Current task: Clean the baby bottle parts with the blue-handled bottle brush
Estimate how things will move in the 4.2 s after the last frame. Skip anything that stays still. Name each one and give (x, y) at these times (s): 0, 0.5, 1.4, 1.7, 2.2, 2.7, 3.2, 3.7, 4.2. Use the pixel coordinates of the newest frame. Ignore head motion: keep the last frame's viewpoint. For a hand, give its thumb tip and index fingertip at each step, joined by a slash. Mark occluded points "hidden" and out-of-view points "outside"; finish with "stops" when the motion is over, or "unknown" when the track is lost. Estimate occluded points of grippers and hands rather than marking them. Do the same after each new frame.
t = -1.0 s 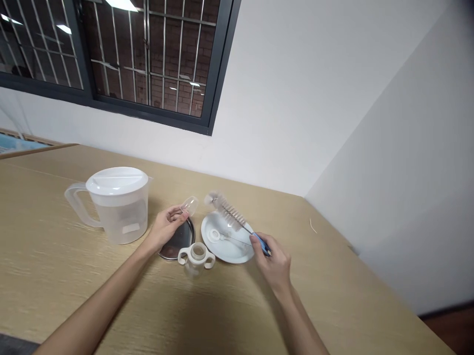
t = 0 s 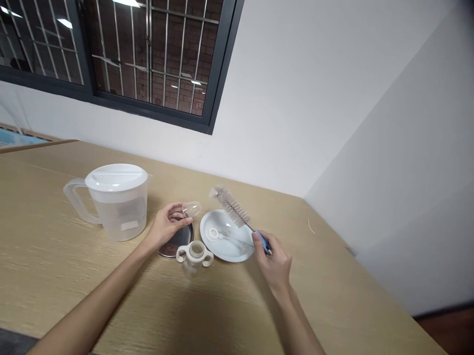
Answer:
blue-handled bottle brush: (242, 220) (233, 228) (238, 221) (242, 220) (246, 218) (252, 215) (267, 212) (271, 213) (244, 221)
clear plastic bottle cap: (191, 209) (193, 211) (185, 207) (177, 221) (177, 223) (180, 227) stops
white bottle collar ring: (213, 233) (213, 233) (213, 233) (213, 233) (213, 233) (213, 233) (213, 233) (215, 232) (203, 211)
left hand: (191, 219)/(185, 206) (191, 220)/(186, 203) (185, 213)/(179, 201) (178, 223)/(180, 211) (175, 222)/(175, 214) (185, 207)/(183, 215) (218, 241)/(222, 219) (217, 239)/(222, 217) (204, 217)/(196, 199)
right hand: (254, 237)/(254, 235) (245, 242)/(245, 238) (251, 237)/(251, 235) (254, 236)/(254, 234) (258, 234)/(258, 233) (266, 232)/(266, 231) (278, 231)/(276, 229) (282, 230)/(279, 228) (260, 237)/(258, 234)

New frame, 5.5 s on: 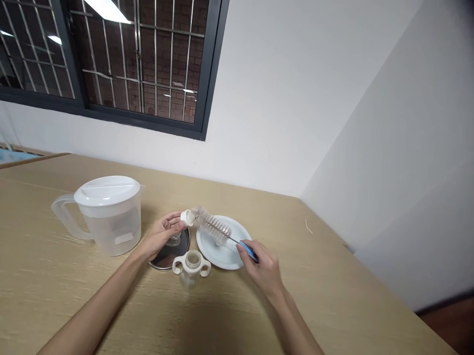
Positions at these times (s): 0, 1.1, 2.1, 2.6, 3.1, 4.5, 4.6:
left hand: (185, 223)/(187, 214) (186, 226)/(188, 215) (184, 222)/(184, 215) (185, 224)/(184, 214) (190, 235)/(189, 218) (188, 231)/(183, 214) (188, 231)/(185, 214)

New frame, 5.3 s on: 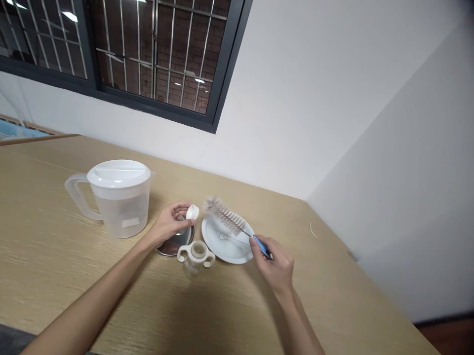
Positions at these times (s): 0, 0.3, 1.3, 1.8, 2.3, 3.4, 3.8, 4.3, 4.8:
left hand: (195, 221)/(192, 206) (197, 223)/(195, 206) (197, 225)/(195, 205) (197, 223)/(195, 206) (197, 224)/(194, 208) (194, 215)/(190, 204) (193, 212)/(192, 207) (189, 209)/(189, 203) (191, 213)/(189, 202)

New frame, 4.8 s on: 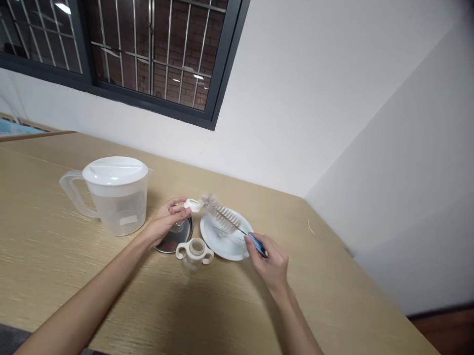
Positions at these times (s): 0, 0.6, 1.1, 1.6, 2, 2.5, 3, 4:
left hand: (189, 210)/(187, 200) (195, 218)/(187, 205) (197, 222)/(191, 206) (196, 218)/(190, 203) (196, 220)/(192, 203) (194, 215)/(191, 201) (194, 215)/(191, 204) (192, 210)/(194, 204)

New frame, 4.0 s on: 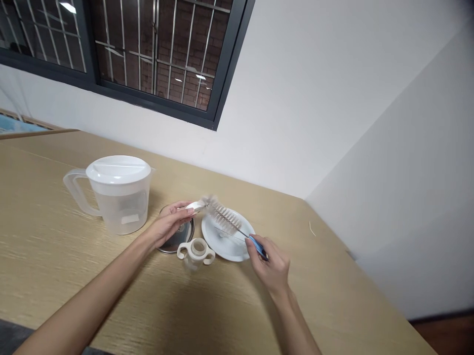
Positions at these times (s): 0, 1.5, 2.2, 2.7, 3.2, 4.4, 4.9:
blue-handled bottle brush: (236, 227) (231, 230) (246, 224) (256, 220) (272, 219) (256, 246) (256, 247)
white bottle collar ring: (196, 206) (194, 210) (174, 227) (173, 235) stops
left hand: (193, 211)/(195, 204) (194, 217)/(193, 201) (175, 233)/(177, 223) (170, 240)/(168, 228) (181, 211)/(170, 222) (195, 227)/(189, 232) (195, 219)/(191, 222)
right hand: (249, 243)/(250, 239) (247, 244)/(247, 240) (260, 239)/(260, 238) (269, 236)/(269, 235) (280, 229)/(277, 235) (265, 239)/(267, 253) (253, 255)/(259, 259)

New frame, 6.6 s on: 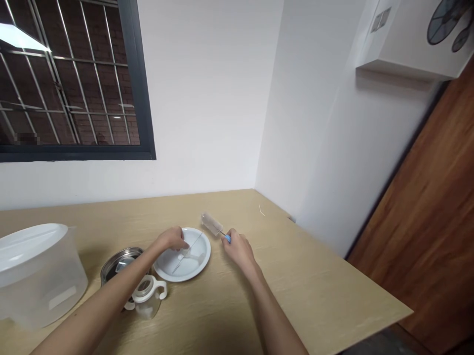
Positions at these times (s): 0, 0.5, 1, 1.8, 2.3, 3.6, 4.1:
blue-handled bottle brush: (220, 232) (220, 232) (220, 232) (205, 224) (196, 236) (187, 240) (185, 242)
clear silicone bottle nipple: (185, 250) (182, 254) (183, 255) (164, 239) (151, 245) (140, 245) (135, 241)
thin clear bottle straw: (190, 246) (191, 255) stops
left hand: (186, 248)/(182, 247) (189, 251)/(185, 247) (190, 252)/(187, 240) (165, 239)/(159, 226) (150, 248)/(143, 236) (134, 245)/(135, 245) (130, 243)/(134, 245)
right hand: (225, 237)/(227, 239) (225, 237)/(226, 239) (224, 237)/(227, 240) (215, 233)/(215, 235) (207, 243)/(206, 245) (197, 250)/(198, 247) (195, 251)/(196, 248)

